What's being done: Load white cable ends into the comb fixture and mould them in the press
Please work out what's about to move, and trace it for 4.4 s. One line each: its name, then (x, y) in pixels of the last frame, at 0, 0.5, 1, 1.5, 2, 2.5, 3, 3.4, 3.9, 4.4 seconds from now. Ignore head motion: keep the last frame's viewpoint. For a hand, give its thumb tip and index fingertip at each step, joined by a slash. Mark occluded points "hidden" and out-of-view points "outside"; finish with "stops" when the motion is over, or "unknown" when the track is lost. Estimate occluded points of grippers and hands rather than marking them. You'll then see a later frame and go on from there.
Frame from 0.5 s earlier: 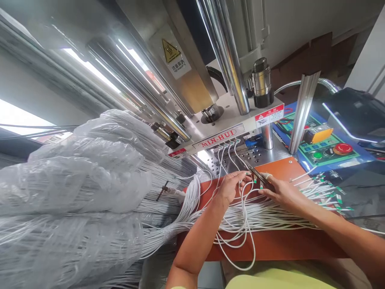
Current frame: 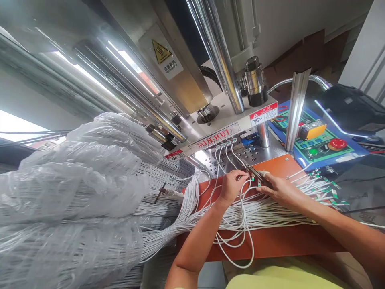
left hand: (247, 176)/(249, 176) (247, 176)/(250, 177) (247, 175)/(251, 176) (248, 173)/(252, 173) (248, 172)/(252, 173) (247, 174)/(250, 174) (243, 177)/(243, 176) (232, 165)/(231, 164) (241, 169)/(245, 171) (240, 169)/(246, 173)

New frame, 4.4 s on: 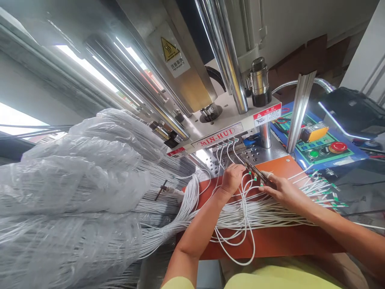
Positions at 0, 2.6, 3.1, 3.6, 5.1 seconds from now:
metal comb fixture: (258, 173) hidden hidden (274, 189) (258, 185)
looped white cables with green ends: (244, 198) (210, 215) (210, 215) (210, 215) (249, 212)
small bunch of white cables with green ends: (225, 153) (225, 160) (234, 163) (163, 181) hidden
left hand: (242, 169)/(247, 173) (227, 153)/(232, 154) (237, 165)/(237, 173) (159, 162)/(155, 173) (248, 188)/(252, 178)

